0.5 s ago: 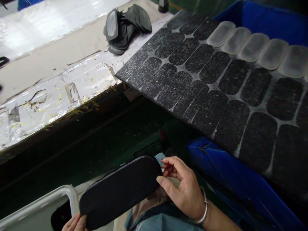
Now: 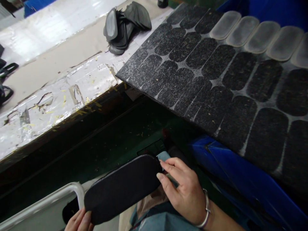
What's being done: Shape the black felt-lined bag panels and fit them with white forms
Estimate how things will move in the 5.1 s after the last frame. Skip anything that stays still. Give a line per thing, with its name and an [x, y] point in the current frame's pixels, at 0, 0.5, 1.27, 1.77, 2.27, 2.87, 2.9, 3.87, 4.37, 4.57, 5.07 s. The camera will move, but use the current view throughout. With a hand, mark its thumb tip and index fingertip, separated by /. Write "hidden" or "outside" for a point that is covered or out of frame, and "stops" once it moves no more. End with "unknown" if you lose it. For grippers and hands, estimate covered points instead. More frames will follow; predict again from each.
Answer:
black quilted handbag with oval base panel: [123, 189] [124, 189] [125, 187] [125, 191] [116, 204] [122, 194] [123, 194] [121, 190] [123, 189] [123, 189] [117, 195]
right hand: [163, 176]/[158, 161] [158, 161]/[149, 153] [154, 161]/[150, 153] [150, 170]/[150, 157] unknown

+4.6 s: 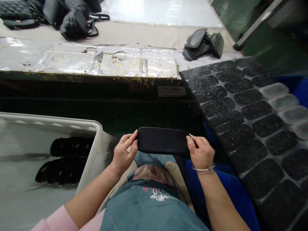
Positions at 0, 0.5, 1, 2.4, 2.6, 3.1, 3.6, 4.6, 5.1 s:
black quilted handbag with oval base panel: [163, 141] [163, 141] [162, 142] [158, 140] [161, 141] [164, 142] [162, 141] [182, 152] [248, 195]
left hand: [135, 142]/[137, 131] [135, 144]/[137, 132] [135, 143]/[137, 132] [149, 156]/[145, 132] [151, 157]/[146, 132] [150, 155]/[148, 132] [134, 132]/[141, 126] [249, 144]/[227, 114] outside
right hand: [188, 138]/[188, 135] [138, 158]/[146, 134] [162, 156]/[168, 136] [181, 154]/[175, 136] [179, 159]/[177, 135] [168, 156]/[174, 136] [198, 138]/[186, 130] unknown

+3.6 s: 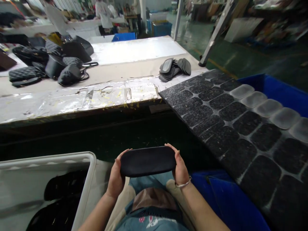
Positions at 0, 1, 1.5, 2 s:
black quilted handbag with oval base panel: [148, 161] [156, 171] [226, 205] outside
left hand: [118, 159]/[127, 150] [200, 154]/[183, 130] outside outside

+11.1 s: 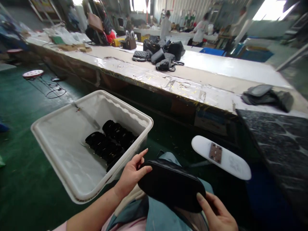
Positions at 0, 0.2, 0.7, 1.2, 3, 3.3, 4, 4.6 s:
black quilted handbag with oval base panel: [172, 186] [166, 182] [165, 187] [173, 169] [170, 157] [172, 166] [169, 174] [160, 164]
left hand: [149, 165]/[150, 155] [148, 164]/[150, 162] [153, 162]/[152, 164] [158, 146]/[160, 144] [156, 141]/[155, 135] [154, 143]/[155, 139] [144, 144]/[148, 145] [132, 147]/[140, 149]

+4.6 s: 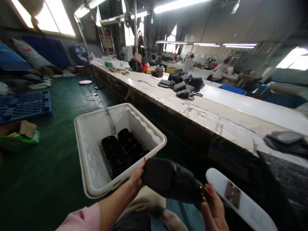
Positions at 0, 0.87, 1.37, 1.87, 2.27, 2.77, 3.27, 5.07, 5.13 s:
black quilted handbag with oval base panel: [172, 182] [170, 174] [174, 174] [182, 156] [175, 135] [174, 132] [184, 144] [177, 161] [178, 162]
left hand: [148, 158]/[154, 162] [152, 154]/[160, 155] [155, 160]/[167, 171] [160, 153]/[171, 162] [164, 136]/[173, 136] [164, 133]/[173, 131] [162, 137]/[176, 137] [151, 148]/[162, 152] [151, 148]/[162, 151]
right hand: [203, 202]/[208, 188] [184, 162]/[187, 162] [179, 159]/[178, 162] [184, 154]/[182, 154] [187, 137]/[180, 132] [181, 134]/[181, 123] [205, 153]/[192, 149] [187, 169]/[188, 167] [188, 165]/[190, 163]

